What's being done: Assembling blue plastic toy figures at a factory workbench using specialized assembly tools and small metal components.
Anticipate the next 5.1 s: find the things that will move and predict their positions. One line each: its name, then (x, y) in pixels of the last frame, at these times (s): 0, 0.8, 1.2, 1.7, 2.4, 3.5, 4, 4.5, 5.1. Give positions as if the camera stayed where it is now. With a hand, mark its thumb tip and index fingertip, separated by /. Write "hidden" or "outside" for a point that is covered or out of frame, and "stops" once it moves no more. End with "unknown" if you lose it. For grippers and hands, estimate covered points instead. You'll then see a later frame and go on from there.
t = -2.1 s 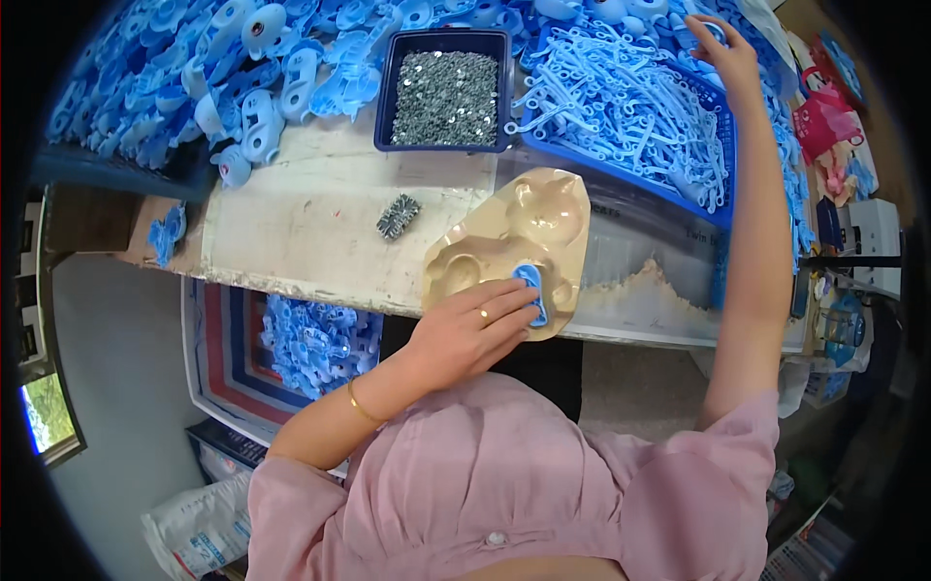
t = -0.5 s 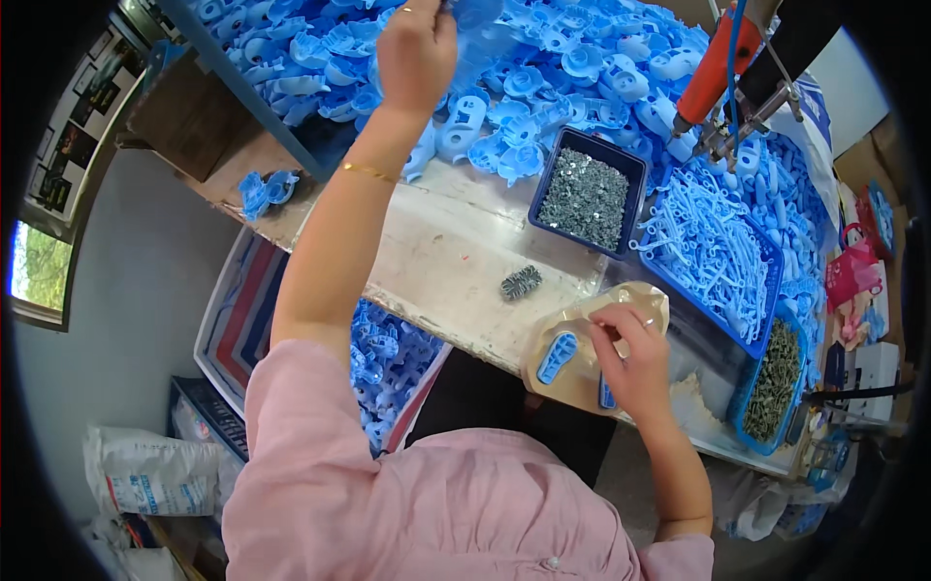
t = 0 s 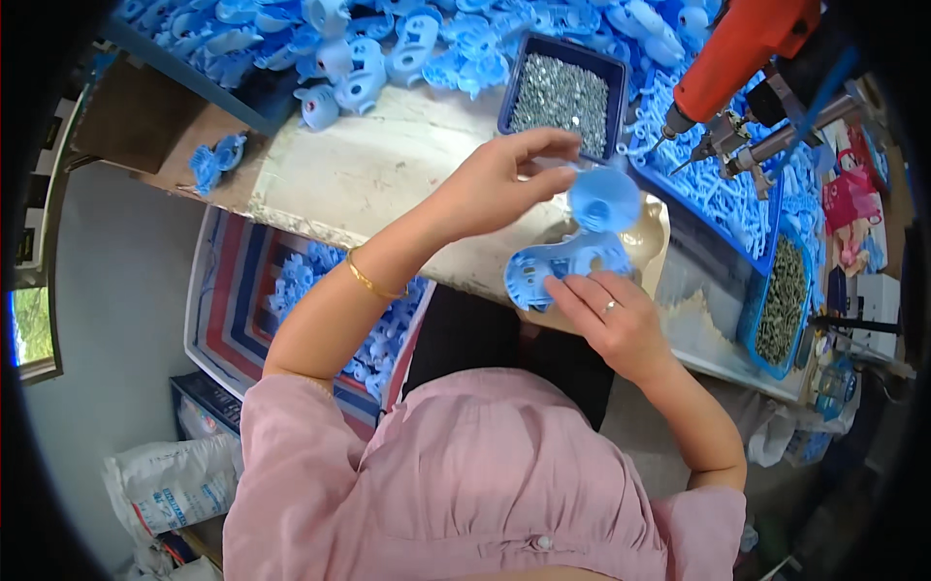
blue toy leg piece: (524, 295) (543, 296) (541, 300) (549, 294) hidden hidden hidden hidden (542, 299)
blue toy body shell: (579, 254) (601, 255) (586, 263) (604, 268) (601, 259) (601, 259) (601, 259) (601, 259) (595, 266)
thin blue link rod: hidden hidden hidden hidden (646, 295) (640, 304) (625, 307) (601, 272) (591, 272)
small metal spring: hidden hidden hidden hidden hidden (668, 305) (646, 308) (622, 284) (614, 281)
left hand: (568, 180)/(576, 140) (534, 292)/(560, 223) (541, 296)/(555, 227) (576, 300)/(597, 251) (616, 307)/(631, 278) (637, 308)/(624, 306) (626, 312)/(613, 299) (591, 291)/(603, 245) (567, 270)/(574, 245)
right hand: (583, 308)/(557, 280) (595, 312)/(572, 281) (621, 276)/(613, 254) (708, 184)/(719, 180) (759, 275)/(758, 270) (687, 303)/(677, 291) (654, 307)/(646, 302) (636, 288)/(637, 268) (622, 278)/(624, 260)

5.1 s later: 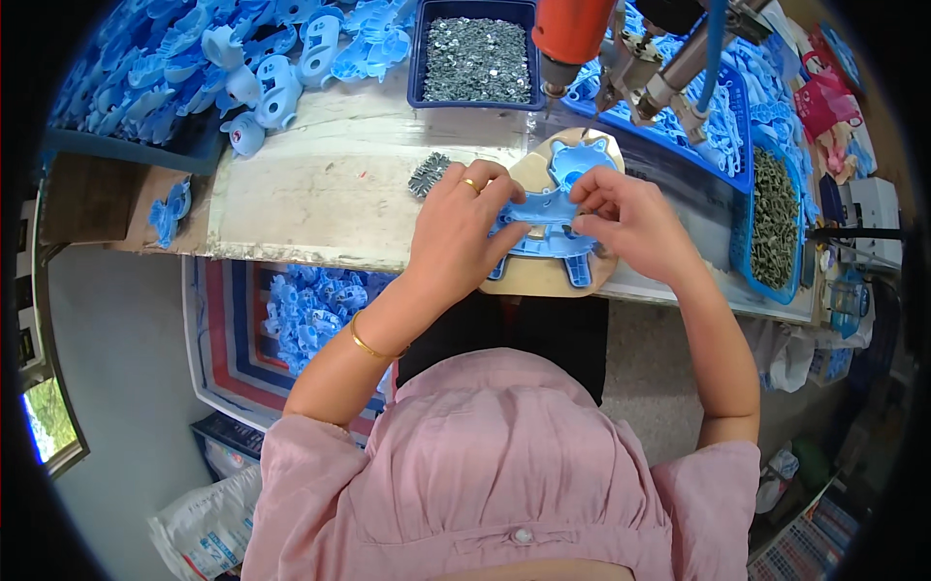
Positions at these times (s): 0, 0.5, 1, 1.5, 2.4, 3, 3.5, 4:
orange electric screwdriver: (570, 29) outside outside outside (661, 12) (658, 28) (620, 57) (598, 85)
left hand: (518, 229)/(517, 201) (517, 228)/(511, 219) (503, 148)/(488, 134) (511, 84)/(503, 73) (540, 199)/(536, 185) (550, 212)/(545, 199) (532, 254)/(524, 167) (525, 254)/(519, 177)
right hand: (582, 225)/(581, 205) (580, 220)/(580, 208) outside outside (549, 33)/(540, 1) (546, 67)/(537, 35) (511, 114)/(503, 86) (505, 137)/(504, 129)

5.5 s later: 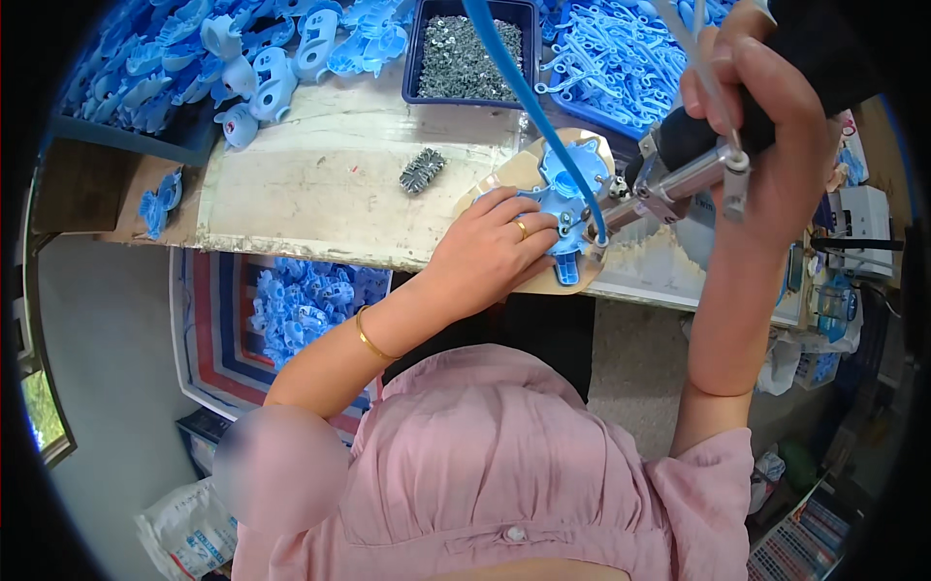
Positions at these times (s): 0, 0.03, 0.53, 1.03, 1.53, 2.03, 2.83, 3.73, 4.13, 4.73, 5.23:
blue toy body shell: (557, 208) (558, 208) (547, 209) (364, 264) hidden hidden hidden hidden hidden hidden hidden
black pneumatic screw gun: (713, 138) (714, 135) (752, 105) outside stops
blue toy leg piece: hidden hidden hidden hidden (744, 111) (566, 229) (490, 225) (492, 231) (489, 233) hidden hidden
blue toy leg piece: hidden hidden hidden hidden hidden hidden (588, 200) (562, 267) stops
blue toy body shell: hidden hidden hidden hidden hidden hidden hidden hidden (743, 9) (539, 212) (537, 211)
left hand: (544, 263)/(547, 241) (544, 263)/(547, 241) (543, 264)/(548, 249) (325, 339)/(319, 308) (470, 305)/(496, 239) (539, 270)/(578, 236) (486, 270)/(490, 243) (483, 274)/(491, 249) (484, 274)/(491, 251) (484, 289)/(489, 271) (483, 287)/(496, 271)

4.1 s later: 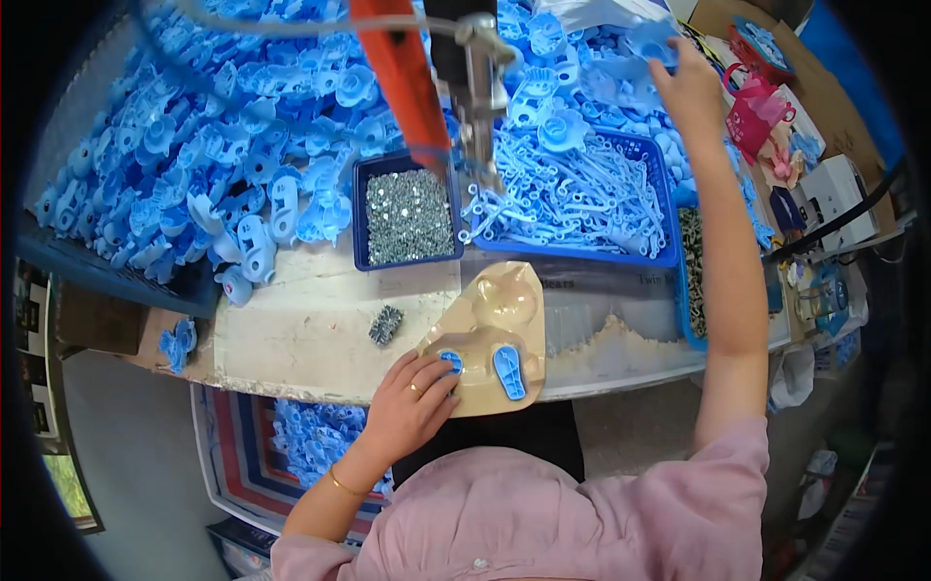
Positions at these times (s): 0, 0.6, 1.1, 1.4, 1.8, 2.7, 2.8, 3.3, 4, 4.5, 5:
blue toy leg piece: (449, 365) hidden hidden hidden hidden hidden hidden hidden hidden hidden (451, 389)
blue toy body shell: (640, 61) (486, 341) stops
thin blue link rod: hidden hidden hidden hidden hidden (536, 365) (537, 366) (509, 349) (506, 357) (491, 367) (483, 350)
left hand: (454, 397)/(454, 380) (454, 410)/(454, 397) (454, 409)/(459, 396) (452, 412)/(456, 401) (465, 405)/(471, 394) (523, 380)/(537, 359) (523, 381)/(536, 361) (502, 359)/(504, 347) (514, 360)/(500, 357) (506, 373)/(502, 360) (460, 359)/(452, 330)
right hand: (649, 58)/(667, 43) (526, 332)/(538, 305) (507, 388)/(477, 372) (530, 299)/(520, 284) (600, 202)/(600, 194) (691, 228)/(696, 214) (685, 229)/(693, 216) (673, 237)/(676, 228) (523, 345)/(527, 352) (517, 364)/(513, 347) (511, 340)/(513, 326)

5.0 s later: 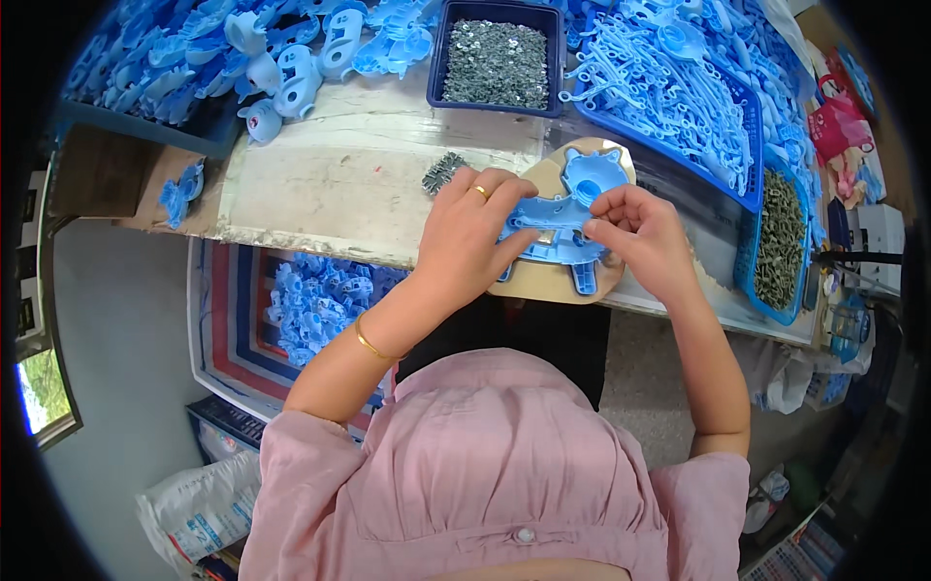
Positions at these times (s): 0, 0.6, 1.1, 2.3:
blue toy body shell: (560, 225) (560, 223) (536, 240) (560, 224)
left hand: (527, 234)/(531, 196) (528, 230)/(520, 224) (536, 222)/(530, 205) (535, 127)/(526, 117)
right hand: (588, 227)/(591, 214) (587, 233)/(590, 223) outside (587, 12)/outside

